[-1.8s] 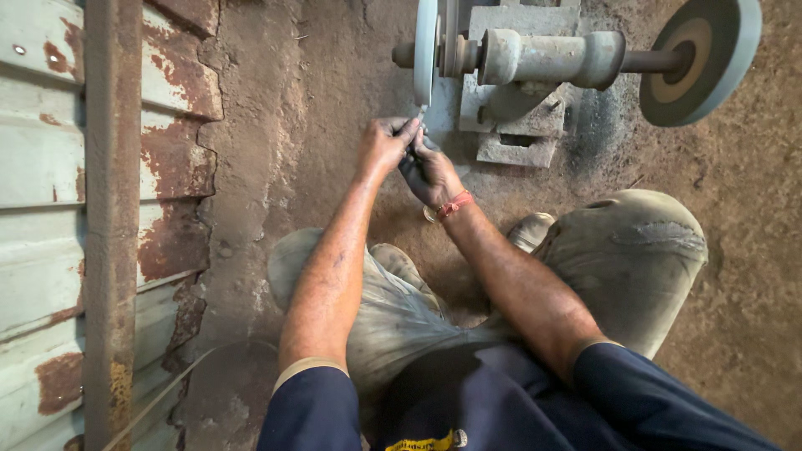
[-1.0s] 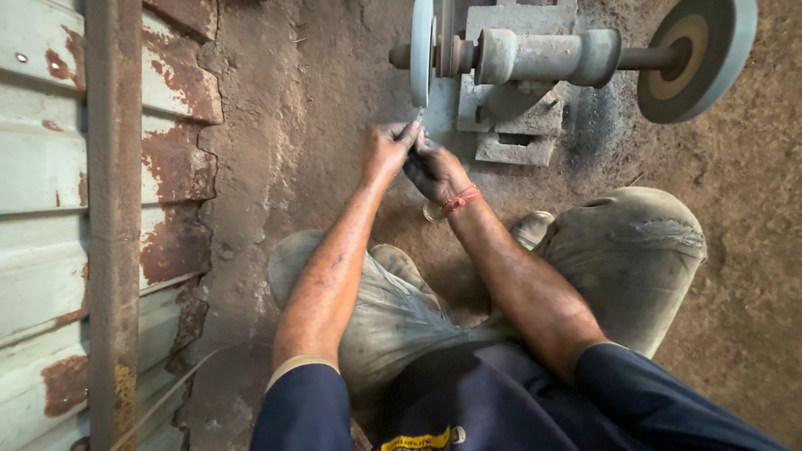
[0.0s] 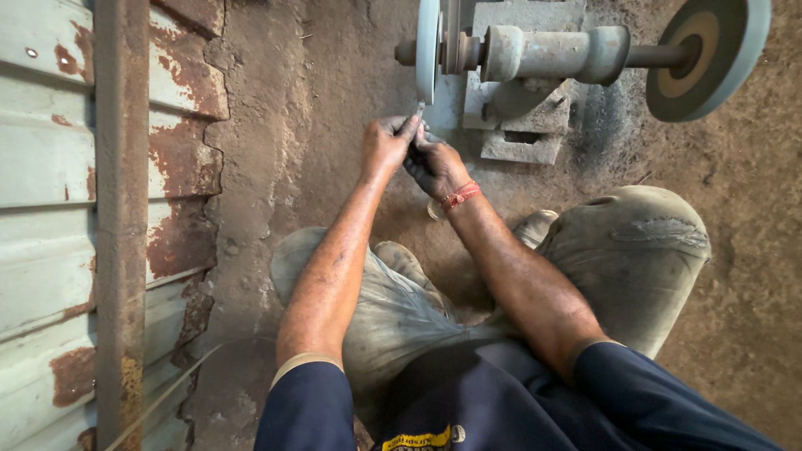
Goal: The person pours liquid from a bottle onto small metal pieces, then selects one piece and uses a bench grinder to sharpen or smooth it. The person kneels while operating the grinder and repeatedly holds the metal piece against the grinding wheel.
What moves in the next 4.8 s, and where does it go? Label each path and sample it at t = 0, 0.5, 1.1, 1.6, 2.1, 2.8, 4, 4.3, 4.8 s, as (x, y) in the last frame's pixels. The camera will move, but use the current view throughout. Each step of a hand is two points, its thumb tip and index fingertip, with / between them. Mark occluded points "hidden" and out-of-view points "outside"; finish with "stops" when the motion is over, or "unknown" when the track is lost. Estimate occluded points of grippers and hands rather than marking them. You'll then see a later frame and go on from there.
left hand: (417, 119)/(419, 125) (418, 118)/(421, 125) (419, 118)/(421, 127) (418, 117)/(421, 125) (419, 113)/(407, 124) (429, 166)/(405, 165) (433, 182)/(418, 168) (437, 184)/(419, 179) (434, 176)/(413, 171)
right hand: (419, 127)/(411, 128) (420, 124)/(412, 128) (421, 126)/(411, 131) (420, 126)/(410, 129) (425, 127)/(413, 131) (433, 219)/(434, 216) (433, 213)/(435, 215) (437, 211)/(438, 212) (437, 203)/(441, 200)

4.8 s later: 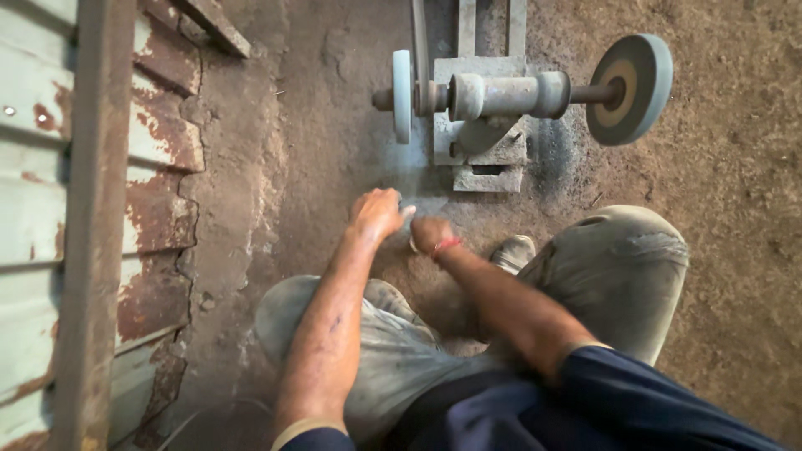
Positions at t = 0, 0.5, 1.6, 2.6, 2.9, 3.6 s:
left hand: (414, 209)/(393, 206) (414, 165)/(420, 169) (404, 156)/(410, 155) (404, 157)/(400, 161) (404, 157)/(398, 162) (397, 152)/(402, 161)
right hand: (415, 237)/(419, 234) (417, 175)/(410, 172) (409, 167)/(405, 162) (411, 168)/(400, 169) stops

